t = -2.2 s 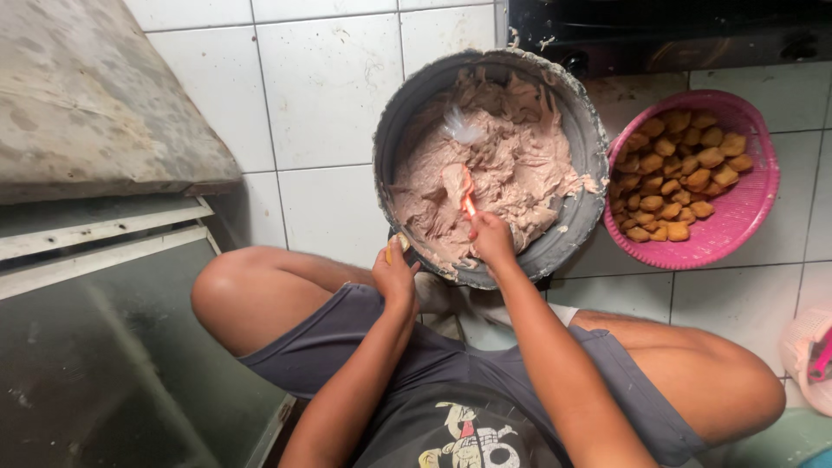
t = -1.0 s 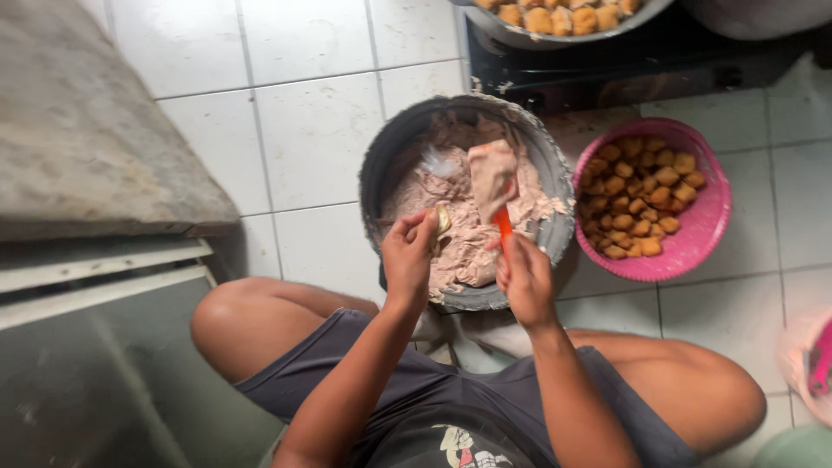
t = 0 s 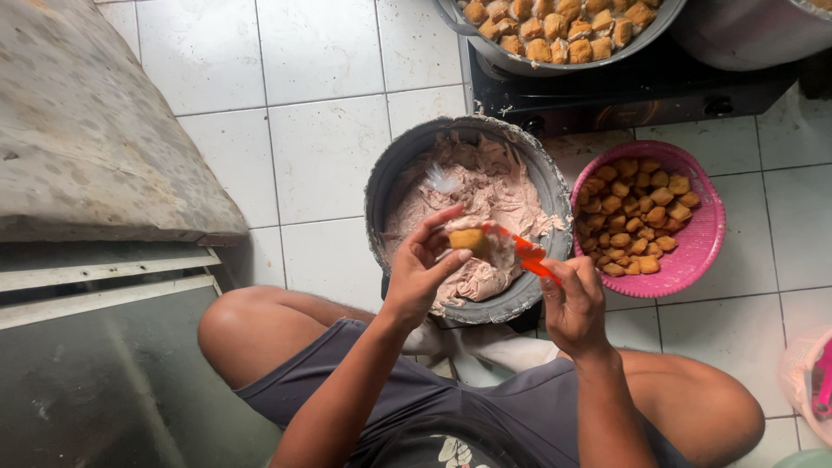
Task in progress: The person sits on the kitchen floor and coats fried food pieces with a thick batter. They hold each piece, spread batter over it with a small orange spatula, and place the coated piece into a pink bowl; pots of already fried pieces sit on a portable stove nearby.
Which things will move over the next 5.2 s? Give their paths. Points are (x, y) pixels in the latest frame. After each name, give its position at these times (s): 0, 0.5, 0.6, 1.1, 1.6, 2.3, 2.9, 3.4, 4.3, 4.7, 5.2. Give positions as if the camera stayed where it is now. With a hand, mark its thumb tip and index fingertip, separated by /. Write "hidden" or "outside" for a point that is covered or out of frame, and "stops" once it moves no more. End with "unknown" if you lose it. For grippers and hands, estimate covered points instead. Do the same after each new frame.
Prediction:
small orange spatula: (523, 252) (500, 262) (506, 266) (481, 285) (482, 281) (482, 283) (478, 285) (477, 284) (513, 283) (525, 282) (525, 282)
fried tofu piece: (467, 239) (457, 234) (457, 234) (444, 242) (443, 244) (440, 243) (436, 242) (433, 242) (495, 283) (549, 259) hidden
left hand: (468, 254)/(460, 205) (461, 252)/(460, 209) (459, 247)/(453, 209) (449, 255)/(427, 201) (446, 256)/(423, 203) (443, 256)/(420, 202) (441, 256)/(417, 201) (436, 258)/(411, 204) (497, 296)/(491, 246) (504, 294)/(501, 244) (453, 281)/(449, 240)
right hand: (545, 275)/(547, 260) (525, 290)/(520, 280) (521, 287)/(511, 282) (497, 304)/(478, 307) (501, 306)/(482, 310) (498, 306)/(478, 308) (494, 307)/(476, 309) (494, 308)/(475, 309) (494, 309)/(504, 256) (545, 270)/(553, 247) outside

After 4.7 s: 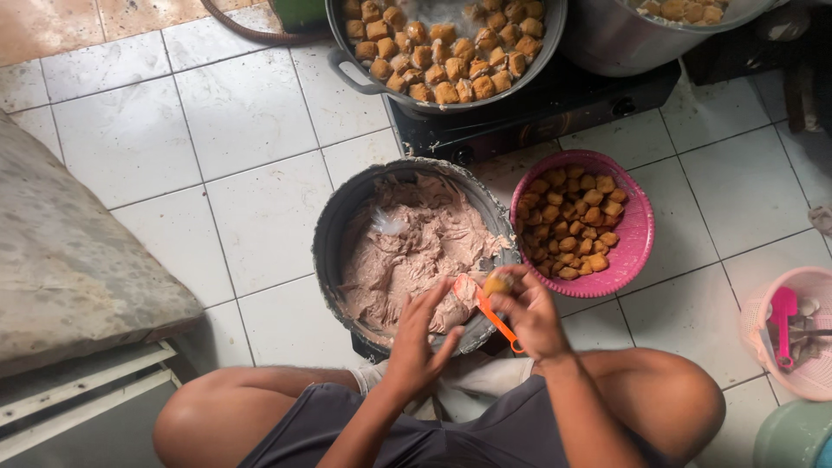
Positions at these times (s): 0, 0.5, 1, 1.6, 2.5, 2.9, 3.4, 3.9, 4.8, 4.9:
small orange spatula: (484, 303) (484, 303) (484, 303) (484, 303) (484, 303) (484, 303) (475, 298) (373, 324) (381, 304) (369, 302)
fried tofu piece: hidden hidden hidden hidden (534, 214) (402, 332) (308, 324) (299, 336) (323, 342) (323, 340)
left hand: (458, 330)/(445, 281) (411, 323)/(400, 283) (409, 331)/(403, 296) (414, 339)/(411, 309) (419, 335)/(421, 311) (408, 327)/(417, 324) (311, 322)/(313, 316) (306, 327)/(309, 330) (312, 335)/(317, 326) (311, 337)/(317, 327)
right hand: (495, 296)/(498, 272) (746, 28)/(750, 22) (555, 234)/(563, 218) (538, 220)/(550, 206) (522, 215)/(536, 216) (428, 360)/(425, 344) (494, 324)/(485, 303) (390, 332)/(379, 320) (384, 307)/(380, 300) (372, 306)/(368, 298)

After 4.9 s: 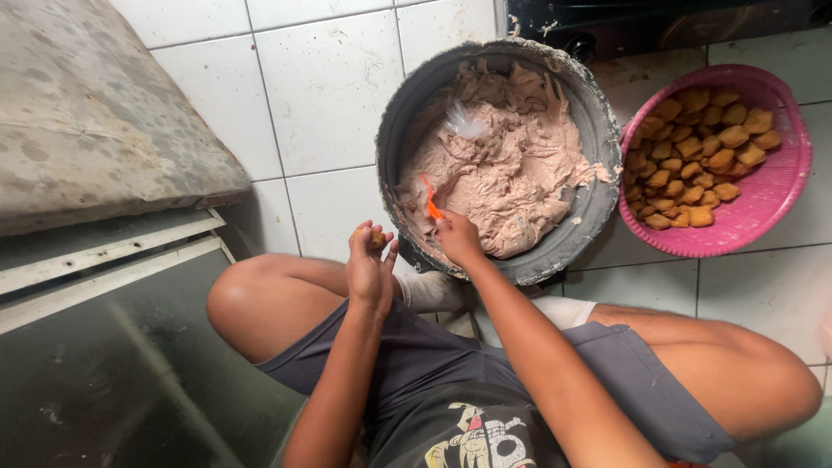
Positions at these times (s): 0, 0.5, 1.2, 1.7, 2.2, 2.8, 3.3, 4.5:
small orange spatula: (432, 208) (419, 205) (503, 212) (529, 215) (521, 232) (537, 238) (539, 237) (542, 245)
fried tofu piece: (376, 238) (382, 225) (478, 236) (493, 243) (470, 209) (486, 226) (456, 218) (574, 226)
left hand: (364, 233)/(370, 223) (363, 222)/(380, 212) (476, 244)/(468, 231) (481, 258)/(478, 237) (462, 222)/(459, 224) (479, 257)/(484, 211) (468, 236)/(461, 213) (551, 270)/(549, 213)
right hand: (432, 212)/(429, 202) (420, 217)/(412, 207) (480, 244)/(484, 238) (510, 245)/(507, 240) (526, 252)/(502, 257) (544, 255)/(545, 240) (554, 264)/(562, 254) (571, 244)/(571, 223)

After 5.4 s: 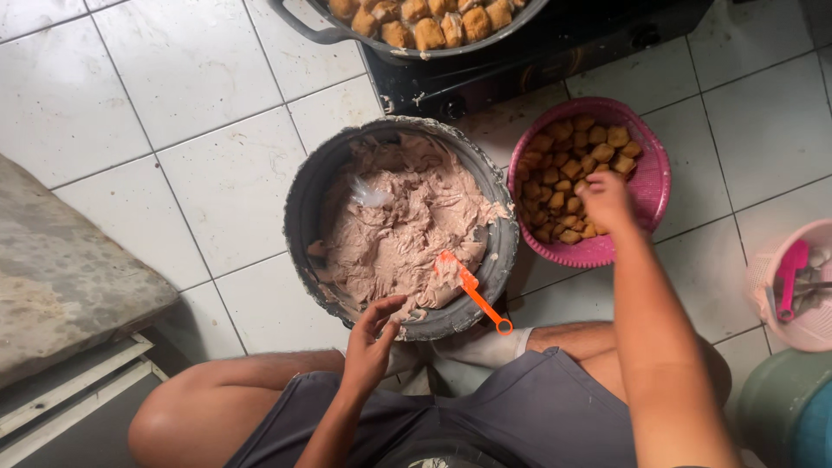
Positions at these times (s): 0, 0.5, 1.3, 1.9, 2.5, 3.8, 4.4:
small orange spatula: (471, 286) (471, 286) (471, 286) (469, 273) (349, 292) (436, 289) (442, 289)
fried tofu piece: hidden hidden (398, 311) hidden hidden (407, 315) (424, 311)
left hand: (398, 322)/(402, 303) (401, 326)/(405, 310) (401, 305)/(410, 294) (316, 299)/(316, 294) (312, 301)/(314, 290) (395, 318)/(406, 282) (410, 321)/(415, 311)
right hand: (575, 184)/(585, 171) (532, 178)/(547, 145) (438, 314)/(442, 292) (482, 294)/(479, 272) (358, 296)/(346, 285) (404, 338)/(415, 305) (428, 318)/(421, 310)

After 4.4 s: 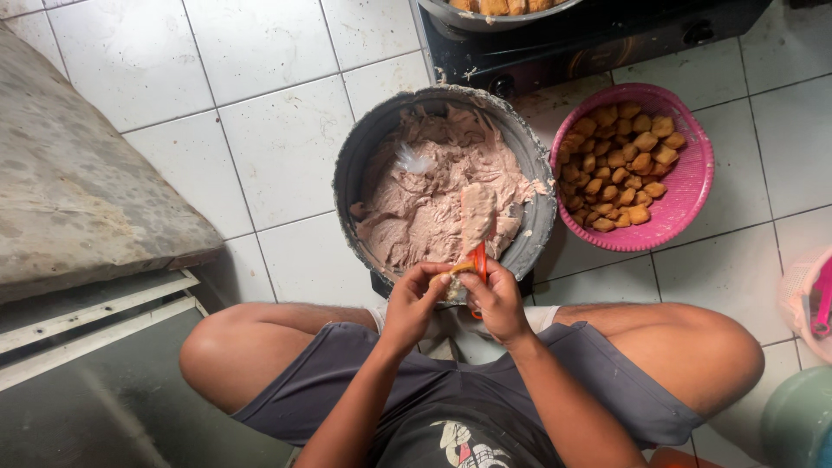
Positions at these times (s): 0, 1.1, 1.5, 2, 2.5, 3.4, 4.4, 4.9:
small orange spatula: (478, 254) (487, 251) (512, 246) (474, 296) (518, 251) stops
fried tofu piece: (462, 269) (450, 241) (410, 231) (441, 275) (477, 258) hidden hidden hidden
left hand: (449, 276)/(453, 268) (444, 269)/(415, 208) (411, 245)/(388, 199) (444, 280)/(418, 230) (485, 279)/(465, 222) (446, 268)/(441, 231) (434, 280)/(435, 262) (450, 257)/(459, 256)
right hand: (464, 276)/(458, 269) (488, 267)/(488, 255) (515, 266)/(520, 256) (488, 307)/(479, 310) (497, 282)/(504, 253) outside (591, 184)/(602, 176) (474, 283)/(471, 273)

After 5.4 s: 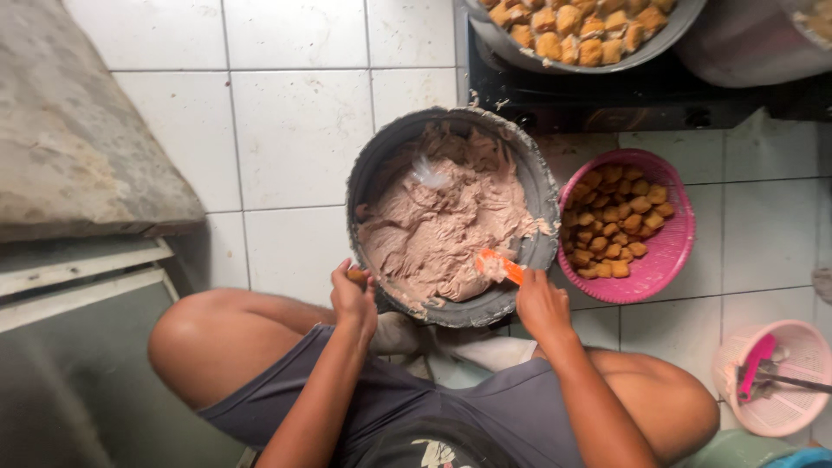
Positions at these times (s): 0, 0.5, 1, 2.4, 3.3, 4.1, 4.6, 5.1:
small orange spatula: (511, 270) (413, 265) (398, 275) (478, 266) (525, 262) (502, 292) (509, 298) (509, 298)
fried tofu piece: (358, 276) hidden hidden (451, 240) (448, 256) (483, 292) (513, 274) outside
left hand: (338, 263)/(347, 257) (359, 266)/(358, 256) (356, 278)/(348, 259) (449, 248)/(445, 238) (444, 272)/(447, 231) (476, 313)/(480, 268) (498, 298)/(504, 246) (503, 248)/(509, 203)
right hand: (520, 291)/(526, 280) (426, 274)/(418, 261) (406, 284)/(395, 279) (492, 294)/(467, 292) (535, 290)/(540, 277) (499, 310)/(508, 279) (523, 285)/(511, 259) outside

